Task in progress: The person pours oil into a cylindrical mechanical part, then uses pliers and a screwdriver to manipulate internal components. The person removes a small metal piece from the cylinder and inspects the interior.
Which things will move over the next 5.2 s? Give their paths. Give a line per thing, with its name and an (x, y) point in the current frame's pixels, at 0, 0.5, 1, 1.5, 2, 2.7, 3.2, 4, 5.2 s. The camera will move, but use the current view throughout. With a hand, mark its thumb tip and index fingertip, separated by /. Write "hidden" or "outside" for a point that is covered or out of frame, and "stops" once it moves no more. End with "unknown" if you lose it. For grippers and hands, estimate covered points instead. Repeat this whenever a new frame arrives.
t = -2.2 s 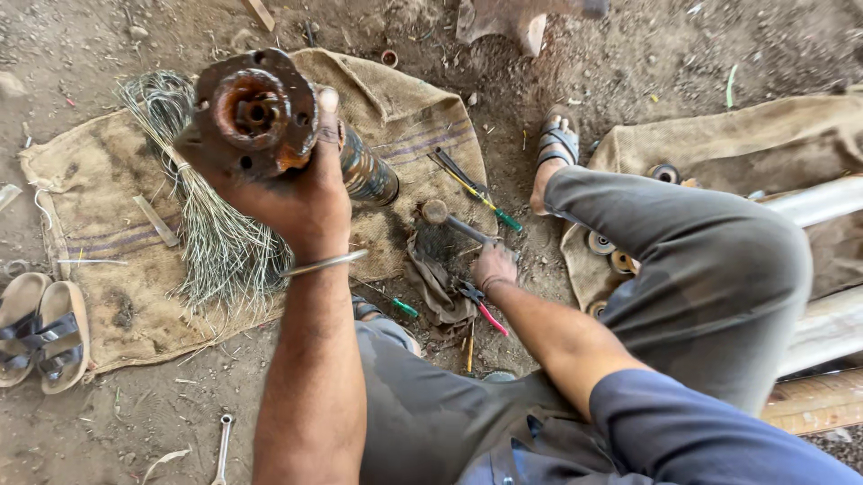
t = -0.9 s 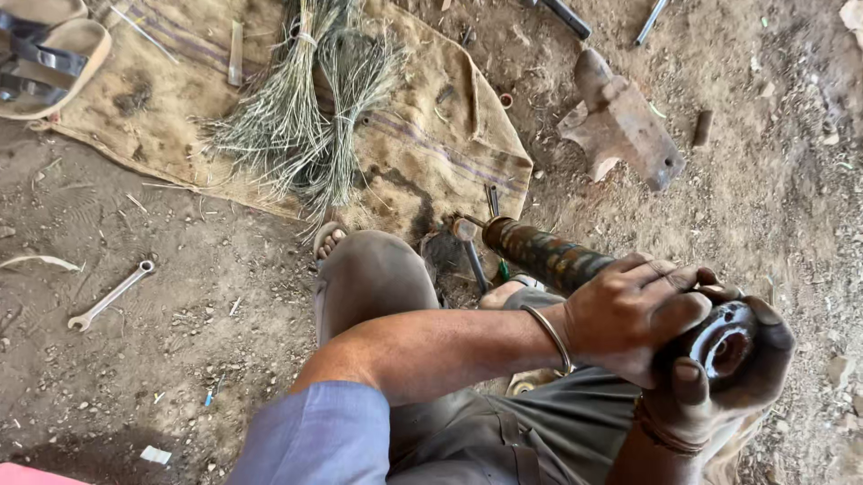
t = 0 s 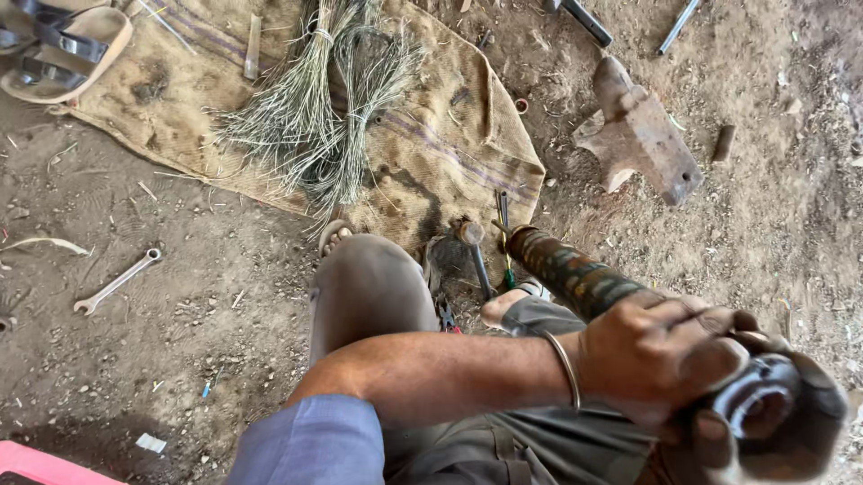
rusty metal pump cylinder with shaft: (627, 303) (599, 278) (621, 276) (655, 249) (659, 261) (649, 242) (644, 251) (660, 240) (666, 248)
left hand: (716, 403)/(728, 348) (688, 354)/(703, 288) (657, 316)/(685, 252) (667, 284)/(683, 225) (661, 278)/(685, 221) (663, 272)/(683, 214) (670, 257)/(682, 204) (678, 251)/(691, 201) (686, 262)/(702, 210)
right hand: (713, 407)/(779, 349) (686, 362)/(774, 299) (658, 297)/(736, 261) (646, 255)/(745, 228) (648, 258)/(757, 236) (649, 246)/(761, 224) (651, 233)/(747, 208) (656, 237)/(759, 213) (666, 237)/(786, 217)

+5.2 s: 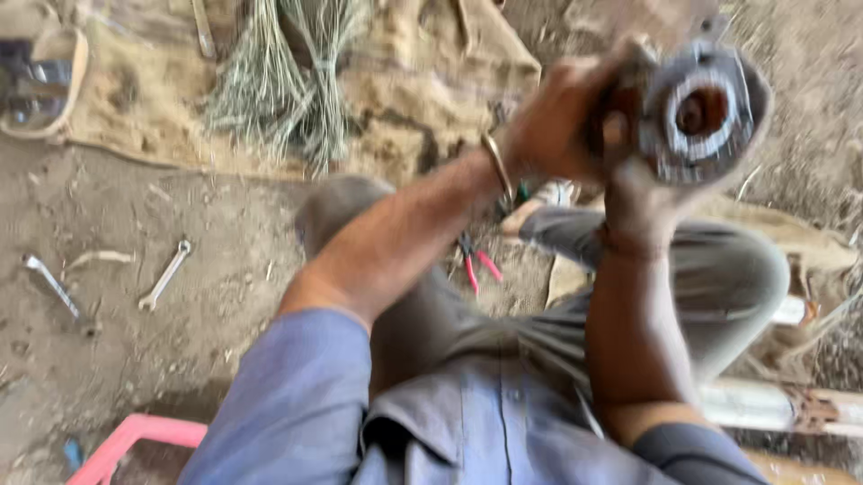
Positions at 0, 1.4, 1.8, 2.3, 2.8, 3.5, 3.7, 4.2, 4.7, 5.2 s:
rusty metal pump cylinder with shaft: (623, 121) (547, 65) (426, 3) (361, 47) (335, 35) (353, 81) (368, 79) (308, 8) outside outside
red-handled pliers: (473, 259) (473, 259) (473, 259) (473, 259) (473, 259) (473, 259) (473, 259) (473, 259) (473, 259) (457, 272)
left hand: (649, 132)/(653, 65) (575, 101)/(554, 35) outside outside outside outside (199, 5)/outside outside outside outside
right hand: (616, 108)/(755, 45) (618, 143)/(662, 84) (554, 232)/(591, 166) (521, 249)/(583, 165) (528, 228)/(570, 150) (607, 276)/(692, 173) (649, 295)/(666, 270) (481, 263)/(486, 262) (459, 266)/(466, 261) (451, 262)/(458, 260)

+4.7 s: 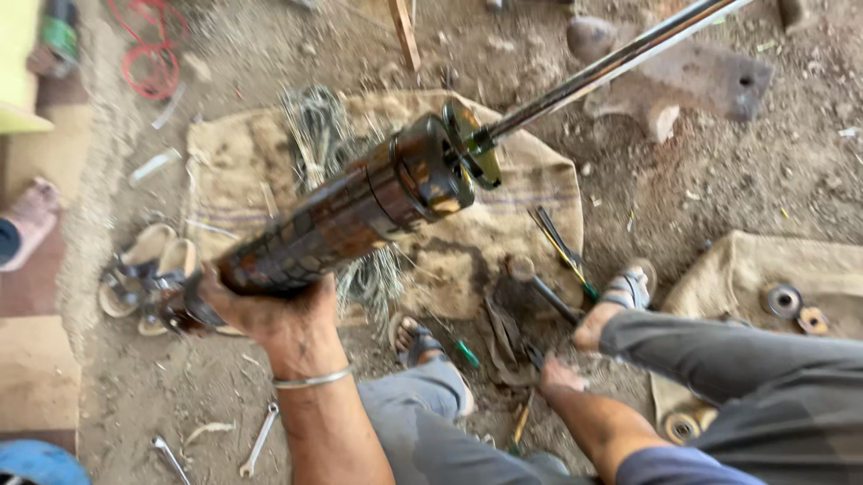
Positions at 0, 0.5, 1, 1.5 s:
rusty metal pump cylinder with shaft: (337, 220) (339, 223) (359, 226) (353, 244)
red-handled pliers: (535, 358) (533, 392) (533, 368) (533, 335)
left hand: (200, 264)/(243, 238) (196, 265)/(236, 235) (221, 259)/(259, 233) (198, 296)/(242, 252)
right hand: (539, 378)/(548, 369) (530, 376)/(538, 371) (528, 374)/(534, 373) (526, 310)/(539, 335)

